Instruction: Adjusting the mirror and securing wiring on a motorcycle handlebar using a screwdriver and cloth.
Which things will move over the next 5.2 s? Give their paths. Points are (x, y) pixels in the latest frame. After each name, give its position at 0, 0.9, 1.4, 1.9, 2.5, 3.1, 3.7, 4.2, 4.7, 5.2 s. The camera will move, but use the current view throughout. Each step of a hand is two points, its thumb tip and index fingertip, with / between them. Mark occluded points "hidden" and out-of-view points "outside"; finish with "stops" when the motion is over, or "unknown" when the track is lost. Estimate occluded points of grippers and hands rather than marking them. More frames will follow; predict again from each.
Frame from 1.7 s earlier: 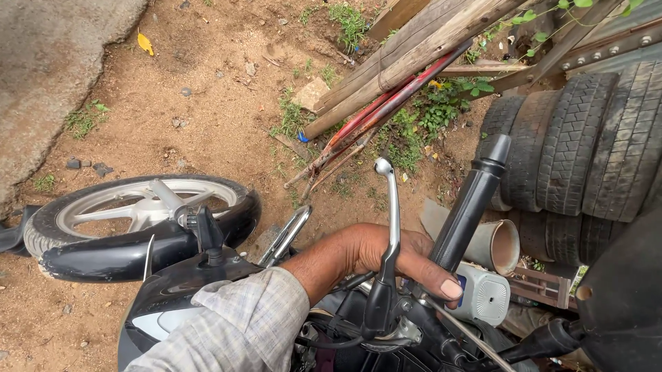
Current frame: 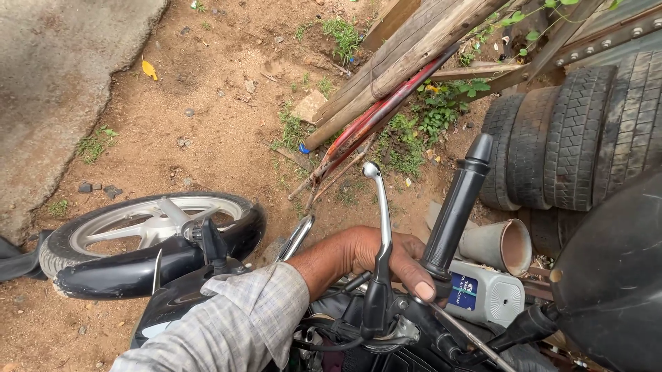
left hand: (423, 294)/(438, 298) (437, 293)/(440, 304) (437, 292)/(439, 301) (406, 235)/(404, 251) outside outside/(640, 362) outside/(577, 350) outside/(588, 361) (578, 365)/(572, 316) (494, 265)/(462, 243)

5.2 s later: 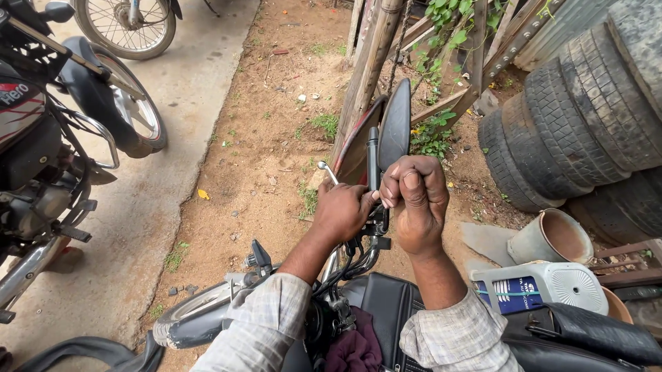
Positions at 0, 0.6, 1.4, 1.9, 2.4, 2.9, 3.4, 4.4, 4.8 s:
black-handled screwdriver: (387, 194) (396, 195) (403, 205) (403, 202) (406, 207) (404, 211) (401, 211) (403, 209) (398, 210)
left hand: (377, 192)/(366, 192) (377, 208)/(379, 197) (379, 210)/(378, 203) (381, 209)/(381, 205) (378, 205)/(378, 201) (377, 209)/(376, 206) (375, 208)/(370, 206) (378, 207)/(372, 205) (372, 207)/(375, 199)
right hand: (411, 176)/(401, 175) (414, 176)/(394, 185) (413, 201)/(404, 186) (395, 188)/(415, 170) (404, 206)/(407, 182) (399, 197)/(412, 177) (409, 203)/(412, 187) (406, 211)/(411, 182) (410, 208)/(405, 190)

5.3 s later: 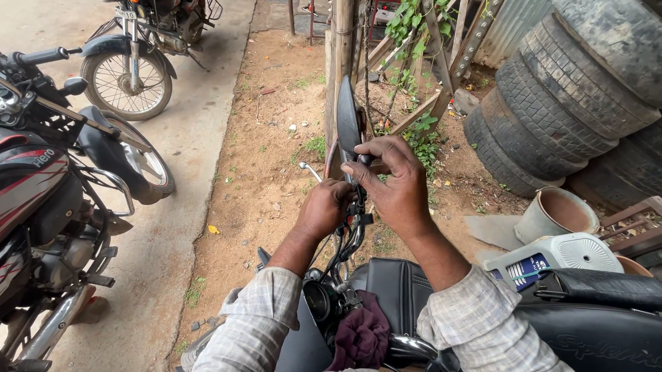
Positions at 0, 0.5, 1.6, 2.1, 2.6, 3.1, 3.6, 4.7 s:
right hand: (347, 170)/(358, 149) (354, 164)/(349, 146) (359, 163)/(350, 150) (359, 165)/(351, 148) (351, 169)/(354, 150) (344, 171)/(346, 152) (347, 172)/(349, 150) (345, 169)/(344, 147)

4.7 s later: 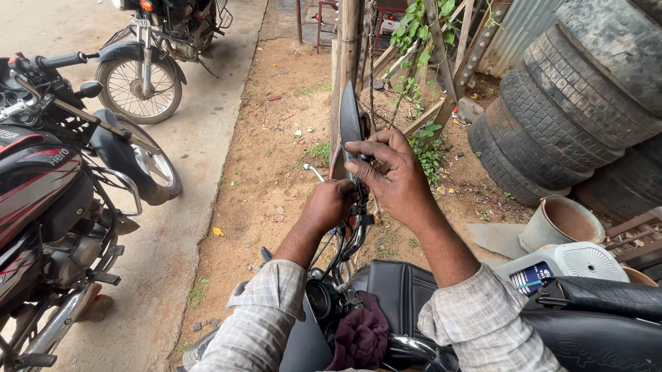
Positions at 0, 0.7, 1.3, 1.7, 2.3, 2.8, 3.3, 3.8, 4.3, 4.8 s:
black-handled screwdriver: (363, 165) (375, 172) (391, 192) (389, 201) (397, 201) (400, 200) (402, 201) (406, 199) (406, 199) (414, 194)
left hand: (357, 197)/(353, 196) (352, 200)/(350, 199) (349, 201)/(339, 199) (348, 200)/(341, 202) (346, 202)/(340, 202) (348, 202)/(340, 204) (348, 201)/(341, 202) (348, 201)/(341, 204) (348, 201)/(341, 202) (352, 203)/(346, 200)
right hand: (350, 170)/(349, 149) (368, 176)/(371, 156) (400, 189)/(408, 168) (402, 193)/(410, 174) (410, 194)/(417, 175) (414, 192)/(422, 174) (416, 193)/(424, 174) (418, 192)/(427, 173) (420, 190)/(427, 174) (430, 180)/(437, 169)

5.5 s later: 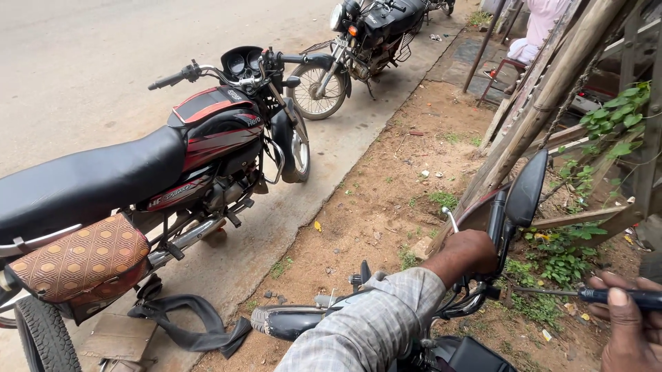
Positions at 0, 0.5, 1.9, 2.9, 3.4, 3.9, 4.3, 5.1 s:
black-handled screwdriver: (586, 296) (590, 297) (598, 296) (582, 284) (566, 275) (563, 275) (558, 275) (560, 268)
left hand: (486, 261)/(477, 257) (485, 263)/(476, 257) (489, 261)/(474, 255) (485, 264)/(473, 259) (485, 266)/(475, 261) (485, 265)/(472, 267) (484, 246)/(482, 244) (553, 283)/(550, 266)
right hand: (621, 293)/(640, 287) (620, 293)/(633, 290) (620, 296)/(644, 283) (601, 281)/(618, 271) (579, 271)/(596, 261) (580, 271)/(597, 260) (569, 268)/(590, 264) (589, 262)/(615, 243)

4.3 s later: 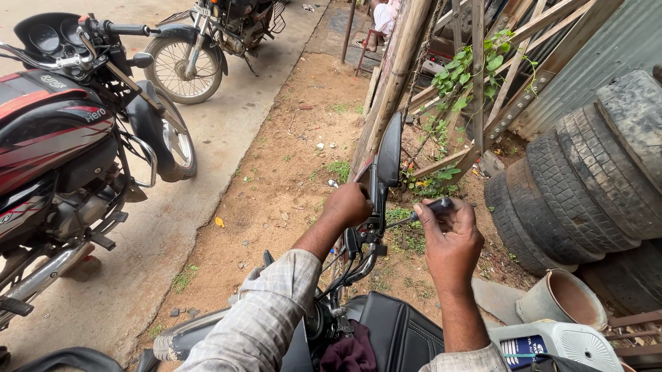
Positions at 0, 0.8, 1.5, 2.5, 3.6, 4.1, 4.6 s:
black-handled screwdriver: (416, 216) (417, 210) (410, 210) (429, 205) (426, 213) (420, 211) (431, 202)
left hand: (364, 205)/(363, 204) (416, 223)/(412, 210) (418, 228)/(422, 207) (430, 224)/(428, 209) (431, 229)/(425, 204) (426, 231)/(426, 205) (412, 220)/(424, 207)
right hand: (422, 208)/(435, 201) (433, 199)/(447, 180) (429, 212)/(434, 197) (449, 206)/(447, 200) (452, 203)/(462, 206) (442, 211)/(448, 203) (444, 210)/(453, 192)

